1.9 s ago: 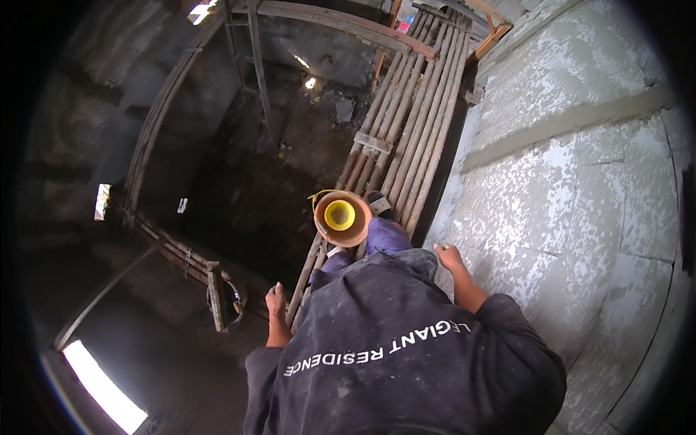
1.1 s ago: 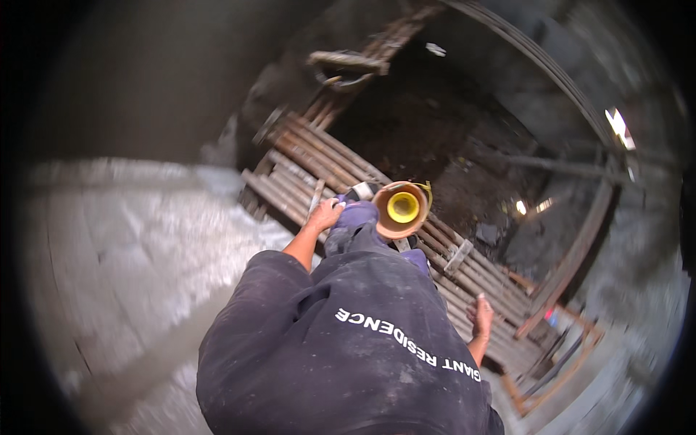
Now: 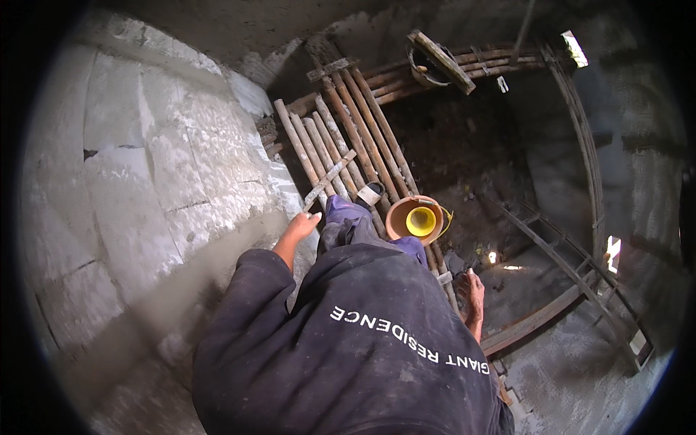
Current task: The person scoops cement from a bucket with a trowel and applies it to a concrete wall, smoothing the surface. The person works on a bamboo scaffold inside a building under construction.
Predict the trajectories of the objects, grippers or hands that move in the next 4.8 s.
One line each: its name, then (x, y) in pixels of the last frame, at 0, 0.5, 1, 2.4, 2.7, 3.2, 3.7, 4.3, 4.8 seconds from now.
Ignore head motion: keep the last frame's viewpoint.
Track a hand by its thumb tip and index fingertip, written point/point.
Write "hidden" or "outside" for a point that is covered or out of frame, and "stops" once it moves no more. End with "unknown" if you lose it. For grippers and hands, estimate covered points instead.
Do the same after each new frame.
orange bucket with yellow scoop inside: (415, 222) (415, 222) (415, 222) (419, 219) (441, 238) (456, 300) (450, 312) (456, 312) (459, 310)
left hand: (320, 215)/(312, 219) (351, 253)/(356, 256) (355, 268)/(340, 263) (354, 257)/(337, 247) (337, 258)/(323, 248) (343, 248)/(332, 238) (339, 234)/(331, 222) (355, 244)/(344, 236) (342, 230)/(331, 226)
right hand: (472, 271)/(466, 272) (487, 272)/(480, 272) (475, 251)/(477, 248) (434, 232)/(435, 239) (444, 264)/(442, 272) (449, 319)/(448, 324) (442, 338)/(443, 341) (446, 321)/(446, 322) (416, 276)/(419, 278)

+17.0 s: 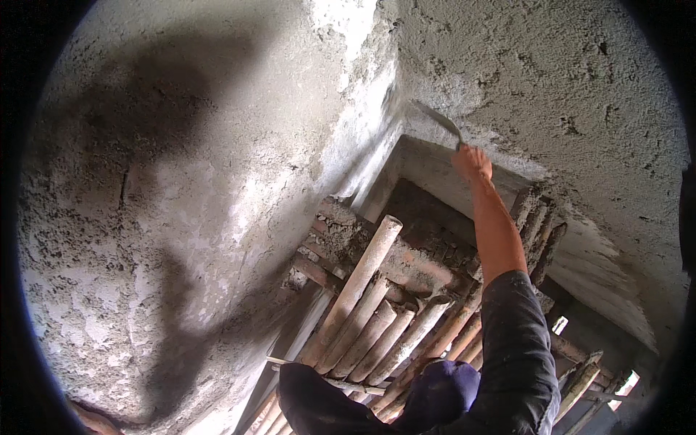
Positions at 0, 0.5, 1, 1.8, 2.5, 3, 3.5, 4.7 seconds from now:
steel trowel with wooden handle: (444, 124) (465, 111) (484, 234) outside outside outside (571, 423) hidden
right hand: (454, 152)/(462, 146) (470, 149)/(478, 145) (486, 286)/(496, 279) outside outside outside outside unknown

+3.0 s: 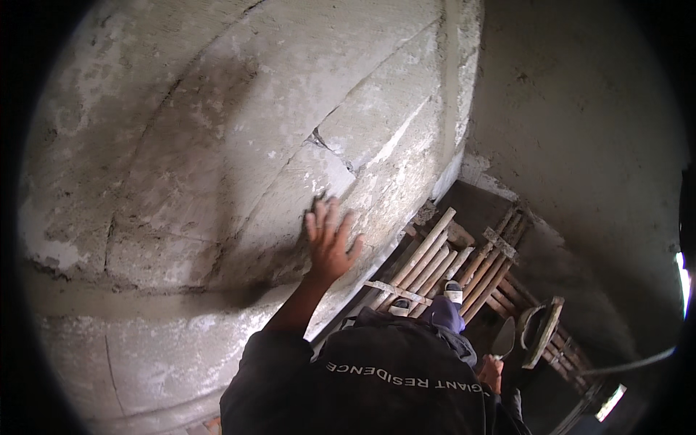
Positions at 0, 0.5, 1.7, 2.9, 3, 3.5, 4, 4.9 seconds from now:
steel trowel with wooden handle: (502, 344) (520, 267) (485, 243) (477, 365) (470, 369) (469, 389) (338, 431) outside
left hand: (355, 236)/(344, 211) (289, 209)/(239, 209) (222, 292)/(169, 316) (222, 295)/(170, 293) (217, 300)/(166, 299) (339, 299)/(339, 275) (325, 270)/(335, 251) (364, 406)/(376, 396)
right hand: (480, 355)/(478, 361) (513, 284)/(514, 292) (494, 264)/(502, 266) (465, 381)/(469, 385) (462, 384)/(464, 390) (450, 396)/(447, 400) (329, 425)/(320, 422) outside/(370, 428)

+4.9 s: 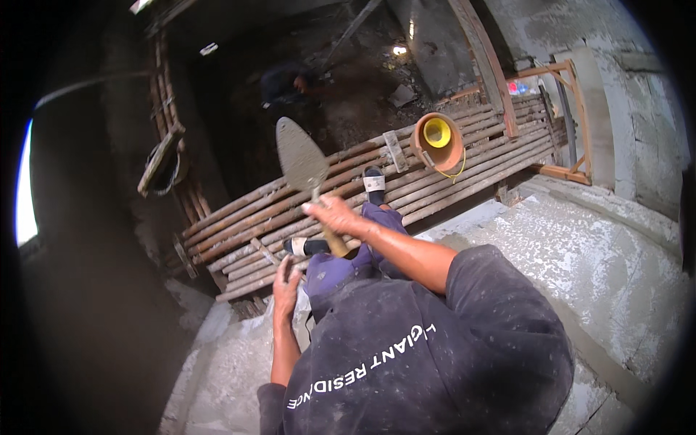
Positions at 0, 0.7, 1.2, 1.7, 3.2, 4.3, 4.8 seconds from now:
orange bucket with yellow scoop inside: (437, 141) (436, 156) (441, 152) (419, 158) (452, 145) hidden hidden
steel trowel with wooden handle: (308, 174) (291, 252) (303, 266) (296, 307) (293, 275) (216, 263) (186, 231)
left hand: (299, 270)/(290, 258) (306, 285)/(295, 291) (322, 298)/(303, 306) (325, 327)/(316, 333) (322, 305)/(303, 312) (270, 291)/(262, 282) (241, 379)/(241, 384)
right hand: (307, 209)/(316, 212) (448, 179)/(462, 193) (469, 153)/(464, 157) (458, 142)/(453, 151) (468, 145)/(469, 151) (249, 300)/(250, 290) (215, 237)/(219, 230)

